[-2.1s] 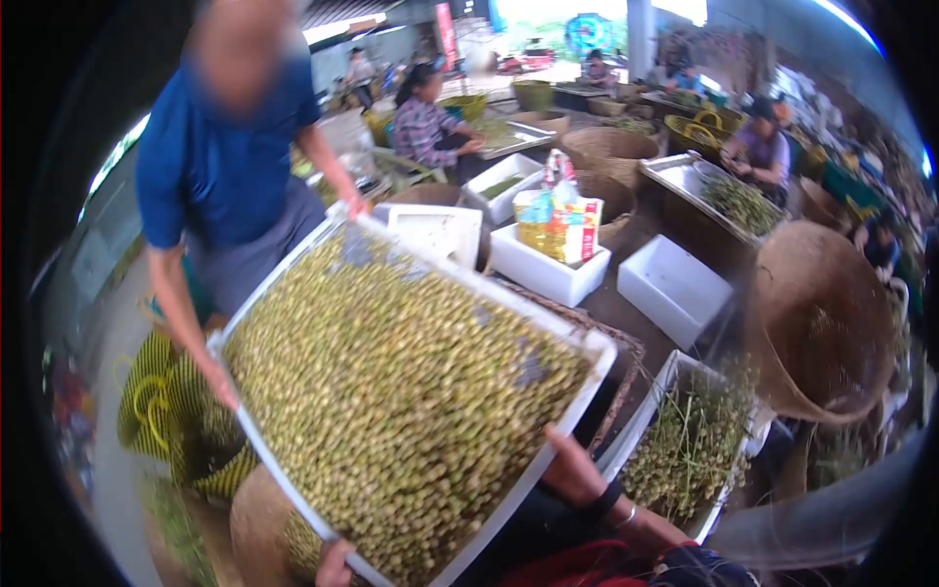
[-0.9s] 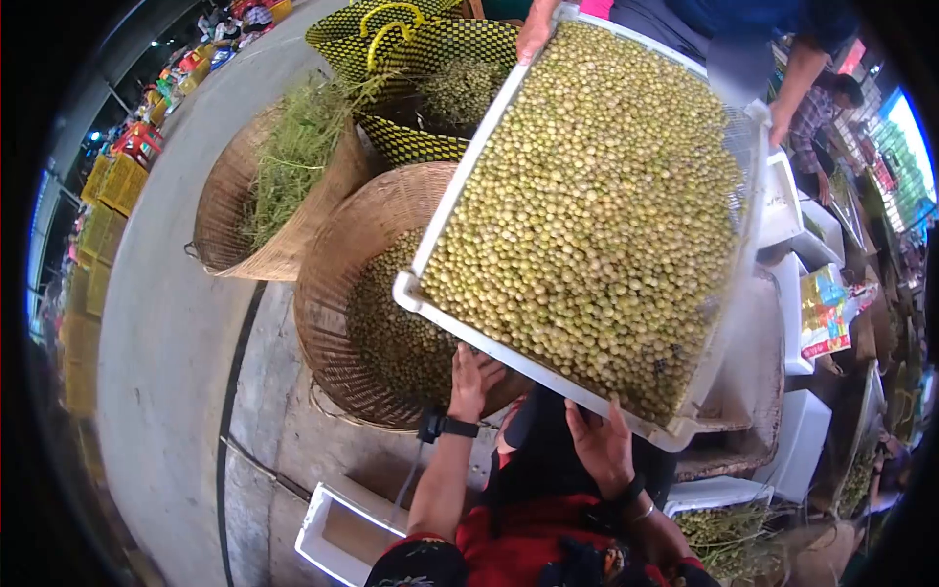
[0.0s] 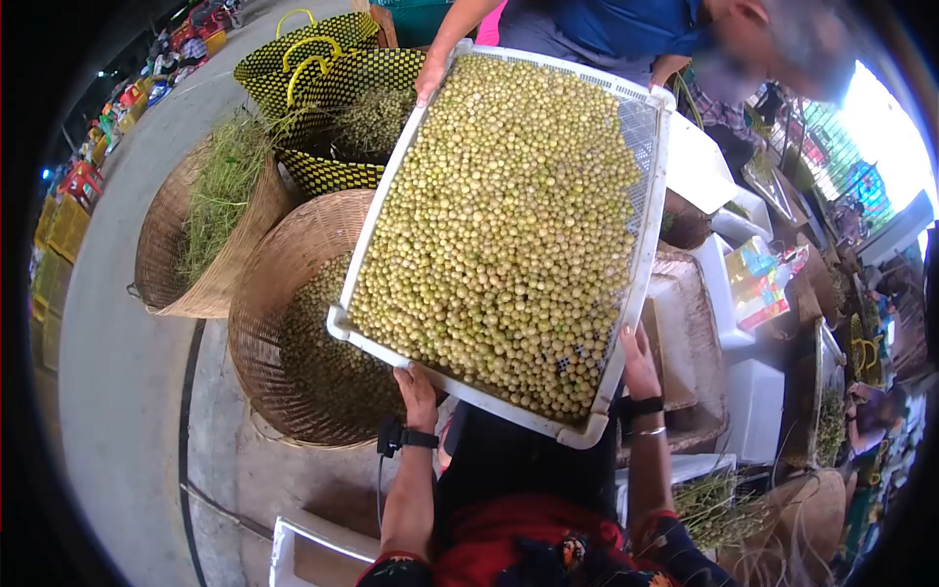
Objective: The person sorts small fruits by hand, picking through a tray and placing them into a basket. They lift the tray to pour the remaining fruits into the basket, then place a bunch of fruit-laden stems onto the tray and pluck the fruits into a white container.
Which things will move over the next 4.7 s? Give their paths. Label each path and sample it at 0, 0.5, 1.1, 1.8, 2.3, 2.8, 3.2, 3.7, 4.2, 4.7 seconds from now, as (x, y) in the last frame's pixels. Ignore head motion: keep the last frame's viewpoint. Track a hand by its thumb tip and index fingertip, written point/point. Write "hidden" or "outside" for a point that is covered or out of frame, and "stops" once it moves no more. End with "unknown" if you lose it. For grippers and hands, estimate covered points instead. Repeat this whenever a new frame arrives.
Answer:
white plastic mesh tray: (506, 235) (540, 216) (507, 242) (507, 245) (521, 239) (536, 243) (546, 234) (552, 228) (560, 230) (567, 227)
left hand: (415, 366)/(411, 360) (520, 377)/(533, 353) (443, 310)/(444, 305) (442, 370)/(409, 365) (440, 365)/(402, 366) (441, 368)/(410, 374) (436, 368)/(410, 374) (442, 365)/(411, 371) (448, 366)/(416, 370) (453, 368)/(419, 372)
right hand: (626, 331)/(625, 315) (622, 330)/(628, 312) (604, 354)/(610, 331) (617, 331)/(619, 311) (628, 337)/(621, 317) (630, 339)/(624, 317) (620, 360)/(626, 322) (627, 368)/(623, 331) (635, 365)/(626, 334) (641, 360)/(640, 328)

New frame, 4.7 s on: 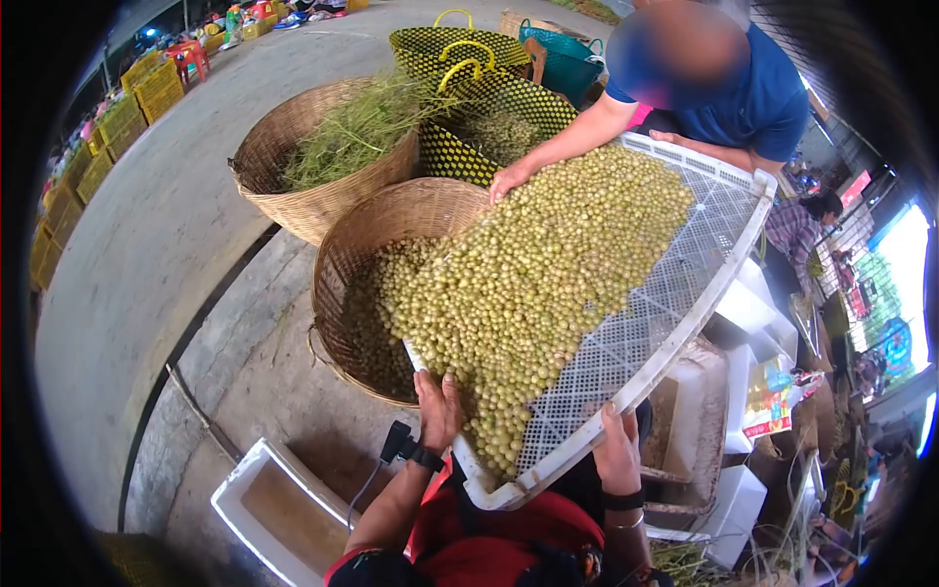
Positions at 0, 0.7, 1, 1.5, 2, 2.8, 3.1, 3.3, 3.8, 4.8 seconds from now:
white plastic mesh tray: (580, 301) (589, 309) (586, 311) (584, 310) (583, 309) (586, 305) (590, 305) (599, 299) (607, 286) (613, 260)
left hand: (448, 377)/(422, 370) (444, 377)/(422, 370) (439, 379)/(420, 371) (447, 383)/(428, 380) (448, 387)/(430, 389) (440, 382)/(429, 383) (449, 389)/(440, 395) (457, 391)/(446, 387) (459, 397)/(436, 379) (479, 398)/(471, 383)
right hand: (594, 431)/(601, 404) (606, 415)/(608, 396) (594, 425)/(604, 394) (603, 412)/(618, 384) (606, 404)/(617, 375) (610, 387)/(619, 350) (617, 406)/(633, 362) (633, 399)/(643, 366) (620, 419)/(653, 379) (579, 450)/(638, 391)

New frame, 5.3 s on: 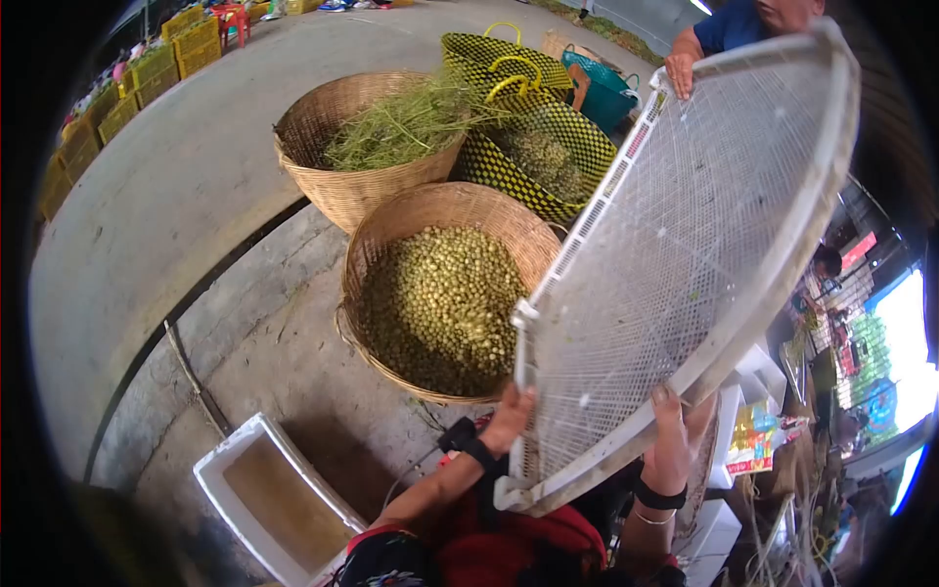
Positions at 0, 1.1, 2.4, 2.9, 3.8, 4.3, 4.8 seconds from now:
white plastic mesh tray: (663, 271) (684, 320) (648, 423) (654, 423) (644, 426) stops
bunch of fruit-laden stems: (678, 576) (678, 576) (678, 576) (678, 576) outside outside outside
left hand: (527, 390)/(519, 386) (598, 453)/(602, 427) (622, 419)/(618, 419) (598, 476)/(591, 474) (626, 577)/(644, 572) outside/(638, 580) outside/(647, 582)
right hand: (661, 399)/(703, 363) (703, 482)/(732, 470) (631, 559)/(637, 569) (633, 550)/(633, 557) outside outside outside

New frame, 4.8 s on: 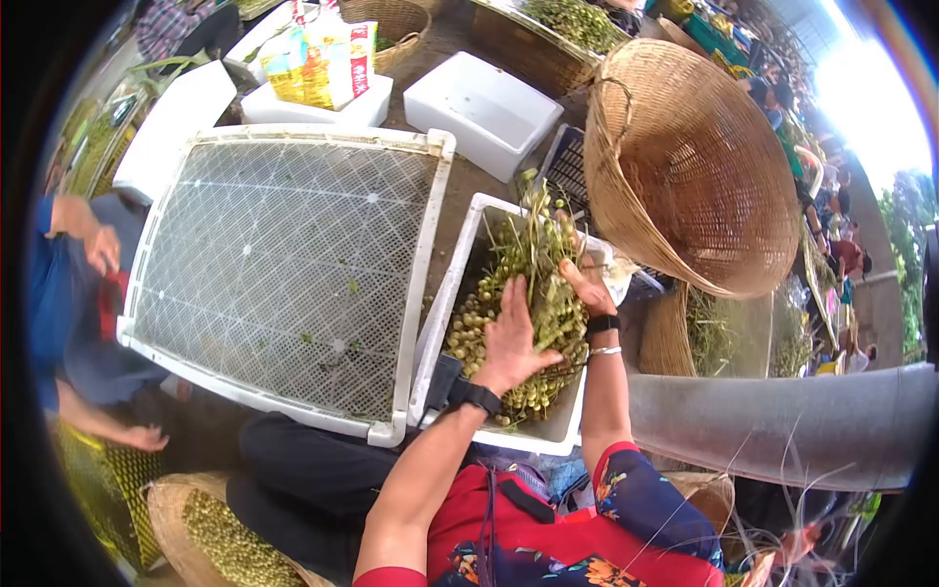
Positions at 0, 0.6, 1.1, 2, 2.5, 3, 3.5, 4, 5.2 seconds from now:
bunch of fruit-laden stems: (525, 308) (536, 323) (524, 319) (277, 230) (285, 247) stops
left hand: (557, 357)/(516, 278) (589, 387)/(541, 326) (587, 397)/(541, 337) (256, 223)/(222, 175) (138, 280)/(128, 253) (149, 552)/(141, 517) (339, 454)/(351, 445) (411, 398)/(423, 396) (435, 413)/(446, 412)
right hand: (558, 262)/(568, 237) (622, 306)/(613, 292) (617, 310)/(623, 286) (243, 144)/(259, 137) (301, 191)/(330, 151) (524, 298)/(522, 299) (540, 300)/(538, 294) (479, 298)/(479, 291) (519, 329)/(522, 321)

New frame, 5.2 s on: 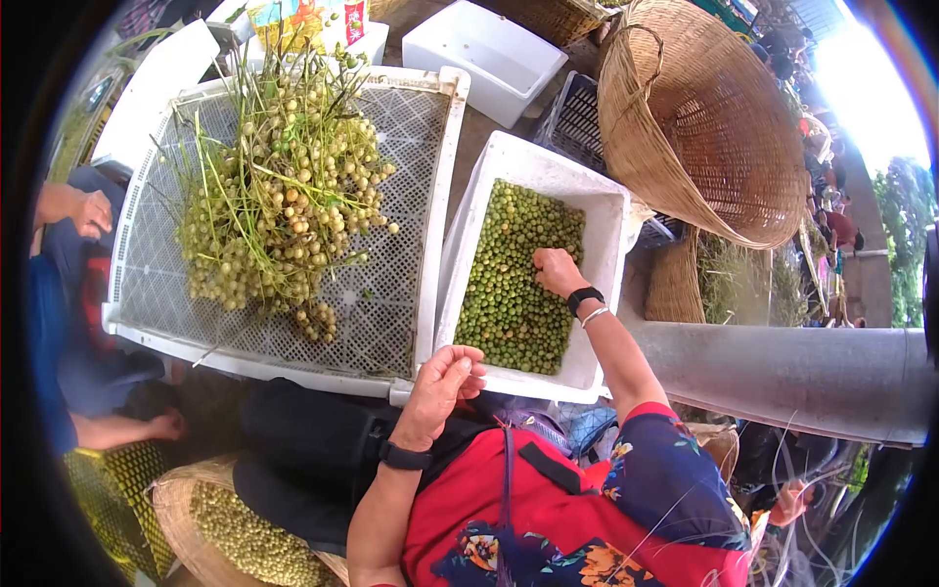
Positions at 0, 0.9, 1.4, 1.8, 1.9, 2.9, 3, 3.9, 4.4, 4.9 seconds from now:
left hand: (468, 362)/(479, 359) (453, 317)/(473, 323) (459, 336)/(470, 344) (446, 335)/(457, 338) (459, 340)/(469, 344) (455, 338)/(468, 352) (451, 339)/(464, 350) (452, 337)/(463, 344) (385, 316)/(400, 317) (381, 322)/(385, 312)
right hand: (537, 273)/(541, 264) (488, 333)/(481, 321) (502, 332)/(509, 323) (516, 302)/(520, 305) (516, 300)/(519, 300) (568, 211)/(562, 209) (558, 217)/(553, 217) (542, 195)/(540, 196) (510, 210)/(510, 207) (553, 215)/(552, 220)

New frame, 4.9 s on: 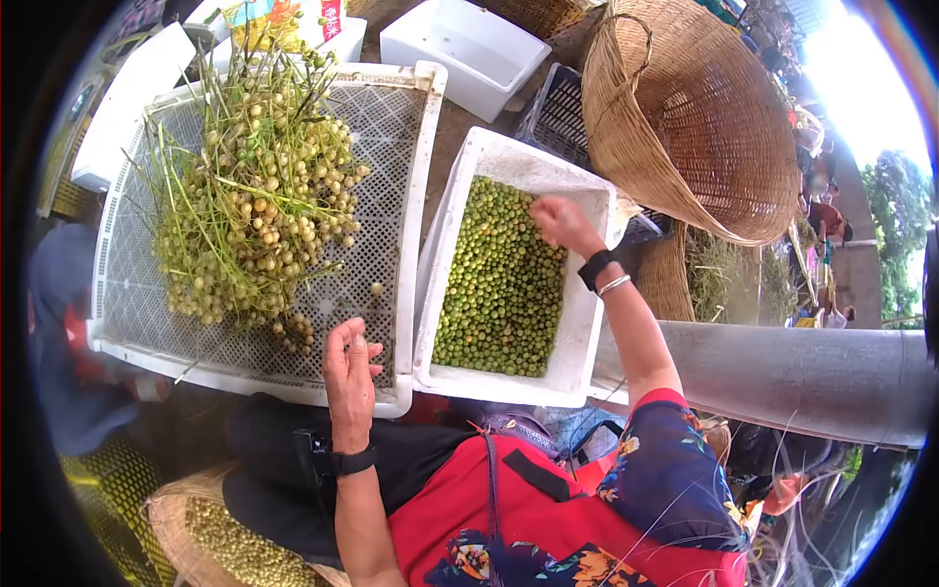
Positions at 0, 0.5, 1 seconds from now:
left hand: (357, 335)/(361, 323) (370, 346)/(383, 341) (374, 349)/(387, 347)
right hand: (535, 213)/(534, 219) (553, 236)/(557, 232) (553, 259)/(554, 258)

